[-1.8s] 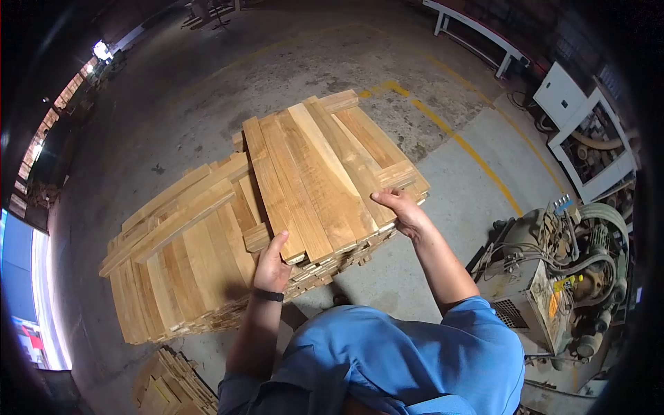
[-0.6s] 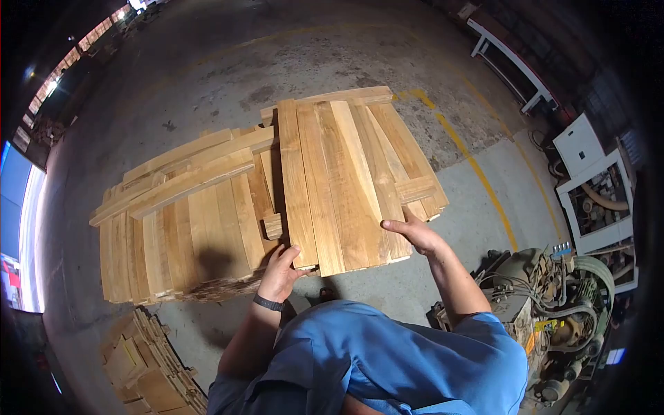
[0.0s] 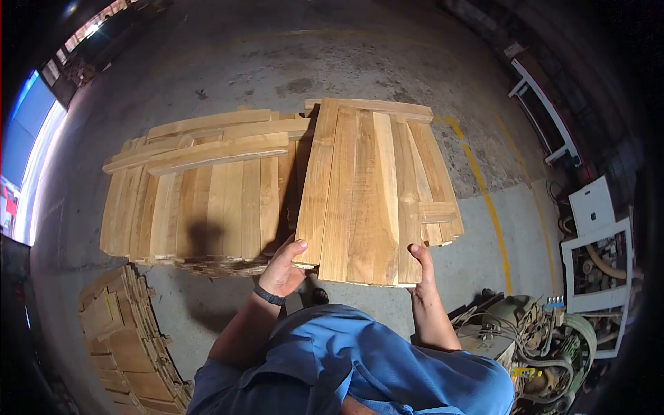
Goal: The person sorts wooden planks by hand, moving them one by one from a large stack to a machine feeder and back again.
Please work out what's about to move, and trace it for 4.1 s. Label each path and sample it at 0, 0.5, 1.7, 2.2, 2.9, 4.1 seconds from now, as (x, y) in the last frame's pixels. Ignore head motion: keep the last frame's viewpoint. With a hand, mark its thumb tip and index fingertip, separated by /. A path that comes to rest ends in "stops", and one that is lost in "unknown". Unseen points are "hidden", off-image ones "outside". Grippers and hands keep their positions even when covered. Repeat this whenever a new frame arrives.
long golden wooden plank: (316, 178) (244, 208) (282, 405) outside outside outside
wooden plank with whitish edge: (339, 189) (276, 213) (275, 388) outside outside outside
brown wooden plank: (363, 192) (305, 210) (277, 384) outside outside outside
pale wooden plank: (386, 189) (335, 195) (255, 361) outside outside outside
tan wooden plank: (407, 192) (341, 219) outside outside outside outside
left hand: (305, 243)/(315, 227) (252, 310)/(263, 275) (330, 389)/(312, 380) outside outside outside
right hand: (413, 248)/(403, 228) (387, 271)/(370, 242) (282, 313)/(275, 322) outside outside outside

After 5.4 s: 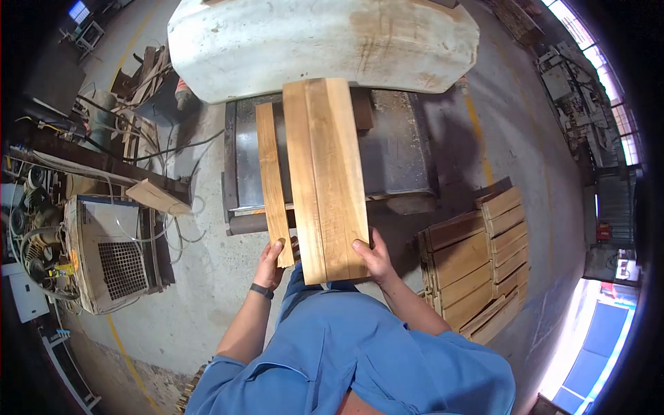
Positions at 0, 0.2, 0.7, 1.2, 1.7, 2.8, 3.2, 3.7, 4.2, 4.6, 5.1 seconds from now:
brown wooden plank: (326, 178) (330, 183) (330, 176) (327, 182) (328, 184) (326, 182) (338, 183) (324, 175) (321, 113) stops
pale wooden plank: (349, 176) (348, 181) (348, 175) (354, 177) (364, 160) (331, 106) (331, 106) (331, 106) (331, 106) (331, 106) hidden
left hand: (277, 241)/(286, 238) (275, 237)/(282, 235) (293, 238)/(295, 232) (293, 238)/(294, 232) (294, 237)/(295, 233) (294, 237)/(295, 232) (294, 237)/(296, 233) (292, 238)/(293, 234) (291, 238)/(292, 234) (295, 240)/(275, 231) (290, 249)/(275, 236)
right hand: (355, 243)/(355, 227) (348, 230)/(351, 224) (350, 219)/(352, 216) (355, 221)/(367, 221) (370, 227)/(383, 202) (335, 238)/(335, 236) (369, 226)/(342, 241) (331, 262)/(346, 219) (313, 205)/(326, 196) (312, 242)/(331, 224) (324, 230)/(324, 231)

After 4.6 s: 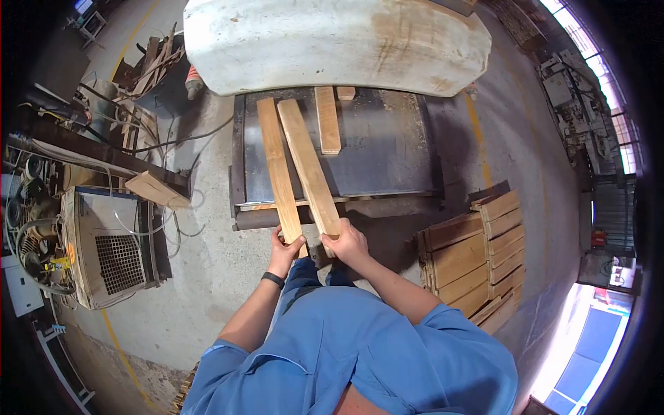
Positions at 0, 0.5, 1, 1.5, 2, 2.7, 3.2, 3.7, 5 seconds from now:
long golden wooden plank: (278, 174) (278, 180) (277, 194) (281, 195) (294, 203) (301, 192) (303, 190) (312, 174) (306, 109)
wooden plank with whitish edge: (308, 168) (316, 177) (321, 180) (329, 190) (370, 213) (403, 189) (401, 187) (395, 174) (378, 109)
left hand: (304, 237)/(283, 228) (299, 245)/(283, 232) (277, 244)/(297, 237) (286, 245)/(289, 244) (286, 256)/(309, 249) (284, 242)/(304, 234) (303, 245)/(302, 241) (324, 250)/(306, 214) (301, 140)/(305, 111)
right hand: (322, 239)/(340, 221) (334, 227)/(332, 228) (341, 226)/(339, 222) (355, 235)/(353, 233) (398, 261)/(387, 261) (427, 241)/(406, 238) (414, 248)/(428, 227) (397, 245)/(410, 216) (377, 140)/(382, 121)

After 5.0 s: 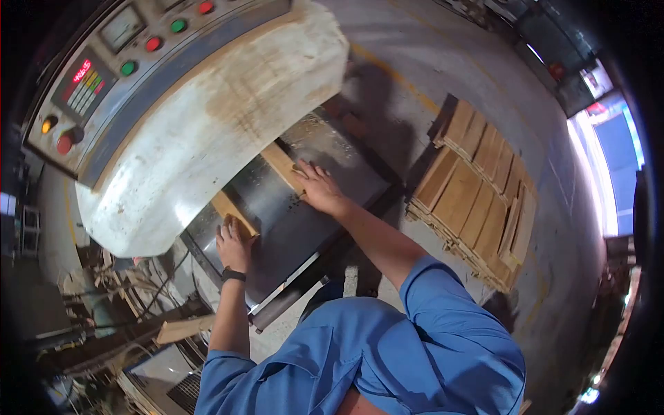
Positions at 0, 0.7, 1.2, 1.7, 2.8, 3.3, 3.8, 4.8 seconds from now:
left hand: (249, 239)/(233, 217) (434, 335)/(449, 325) (443, 407)/(452, 405) outside outside outside outside outside
right hand: (304, 193)/(295, 173) (431, 361)/(439, 354) outside outside outside outside outside outside

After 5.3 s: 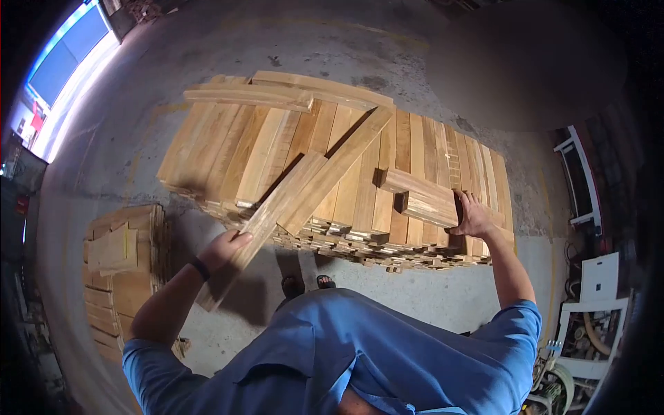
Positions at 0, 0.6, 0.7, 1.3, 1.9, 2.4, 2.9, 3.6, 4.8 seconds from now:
long thick wooden plank: (262, 226) (274, 199) (292, 188) (199, 259) outside outside outside outside outside
reddish thick wooden plank: (436, 193) (434, 180) (434, 178) (439, 140) (149, 381) outside outside outside outside
golden-brown thick wooden plank: (444, 213) (437, 198) (435, 194) (435, 158) (191, 370) outside outside outside outside
left hand: (248, 236)/(249, 238) (276, 229)/(266, 219) (285, 209)/(276, 203) (234, 283)/(209, 274) outside outside outside outside outside
right hand: (453, 233)/(457, 190) (447, 217)/(456, 176) (446, 215)/(455, 174) (450, 184)/(466, 143) (229, 348)/(157, 357) (184, 411)/outside outside outside outside

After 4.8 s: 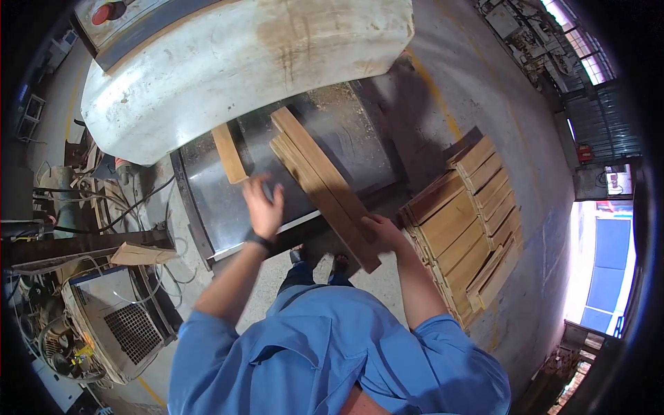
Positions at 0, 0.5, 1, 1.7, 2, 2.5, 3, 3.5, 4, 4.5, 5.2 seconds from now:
reddish thick wooden plank: (324, 171) (324, 178) (324, 184) (307, 153) (295, 122) (295, 122) (295, 122) (295, 122) (299, 121) (281, 106) hidden
golden-brown thick wooden plank: (324, 204) (318, 213) (297, 239) (246, 217) (255, 205) (267, 207) (275, 191) (246, 142) (247, 127) (247, 127) hidden
left hand: (277, 187)/(267, 179) (332, 252)/(336, 250) (282, 271)/(322, 264) (247, 257)/(264, 250) (278, 258)/(261, 245) (301, 279)/(279, 248) (299, 250)/(287, 208) (256, 155)/(253, 139) (294, 145)/(291, 121) (294, 117)/(297, 109) (378, 330)/(386, 328)
right hand: (363, 219)/(362, 220) (362, 228)/(358, 222) (362, 240)/(356, 229) (333, 210)/(328, 182) (289, 194)/(288, 174) (368, 251)/(367, 240) (405, 270)/(405, 261) (404, 260)/(405, 251) (388, 250)/(391, 242) (383, 282)/(388, 275) (367, 364)/(375, 362)

